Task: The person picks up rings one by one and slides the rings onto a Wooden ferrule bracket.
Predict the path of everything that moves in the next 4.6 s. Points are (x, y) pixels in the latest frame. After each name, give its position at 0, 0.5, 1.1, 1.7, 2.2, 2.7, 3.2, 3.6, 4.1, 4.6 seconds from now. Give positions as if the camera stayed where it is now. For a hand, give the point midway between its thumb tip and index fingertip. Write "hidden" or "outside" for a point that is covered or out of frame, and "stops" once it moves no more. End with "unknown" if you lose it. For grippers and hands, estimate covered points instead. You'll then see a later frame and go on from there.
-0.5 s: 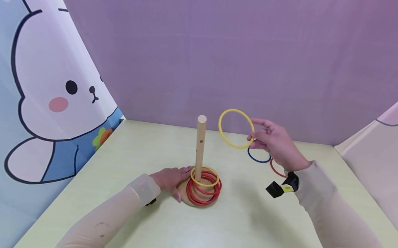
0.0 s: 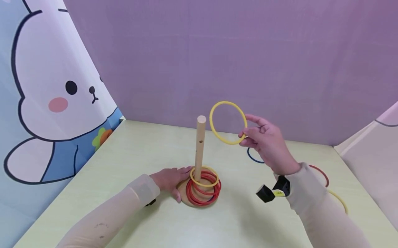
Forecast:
yellow plastic ring: (228, 123) (213, 121) (204, 133) (202, 146) (204, 153) (204, 161) (203, 171) (202, 174) (202, 181) (204, 182)
right hand: (242, 123) (229, 121) (219, 131) (217, 143) (218, 150) (218, 158) (215, 167) (215, 170) (214, 174) (215, 176)

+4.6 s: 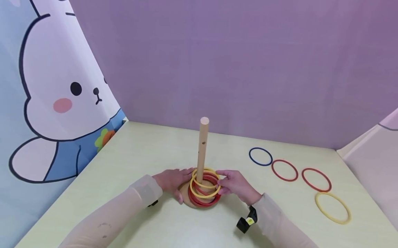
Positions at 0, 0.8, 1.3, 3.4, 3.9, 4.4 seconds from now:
yellow plastic ring: (333, 208) (333, 208) (333, 208) (323, 204) (316, 199) hidden
right hand: (216, 177) (229, 184) (267, 187) (336, 206) (329, 202) unknown

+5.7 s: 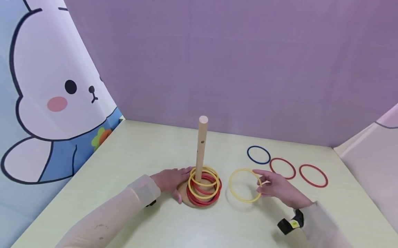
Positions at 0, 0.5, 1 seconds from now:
yellow plastic ring: hidden (239, 181) (241, 169)

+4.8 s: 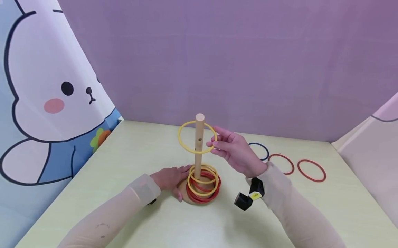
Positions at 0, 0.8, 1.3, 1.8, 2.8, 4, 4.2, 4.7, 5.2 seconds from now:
yellow plastic ring: hidden (196, 153) (195, 163) (198, 170) (200, 178) (204, 179) stops

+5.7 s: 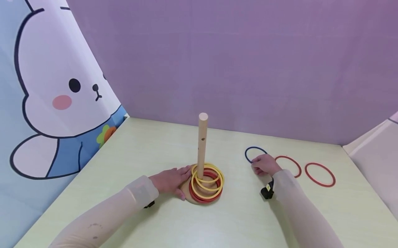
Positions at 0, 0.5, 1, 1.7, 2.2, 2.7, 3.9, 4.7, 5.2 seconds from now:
blue plastic ring: (256, 156) (253, 170) (253, 170) (253, 171) (253, 171) (252, 174) (253, 179) (254, 171) (246, 167)
right hand: (252, 165) (259, 181) (263, 172) (263, 171) (262, 172) (260, 172) (250, 167) (248, 163) (246, 156)

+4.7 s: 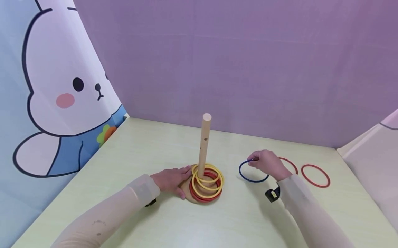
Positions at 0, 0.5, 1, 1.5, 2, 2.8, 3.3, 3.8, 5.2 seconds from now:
blue plastic ring: (254, 171) (246, 167) (245, 159) (248, 147) (245, 139) (228, 124) (220, 123) (215, 126) (210, 147)
right hand: (247, 163) (245, 156) (249, 148) (254, 138) (251, 129) (235, 113) (227, 113) (222, 115) (216, 136)

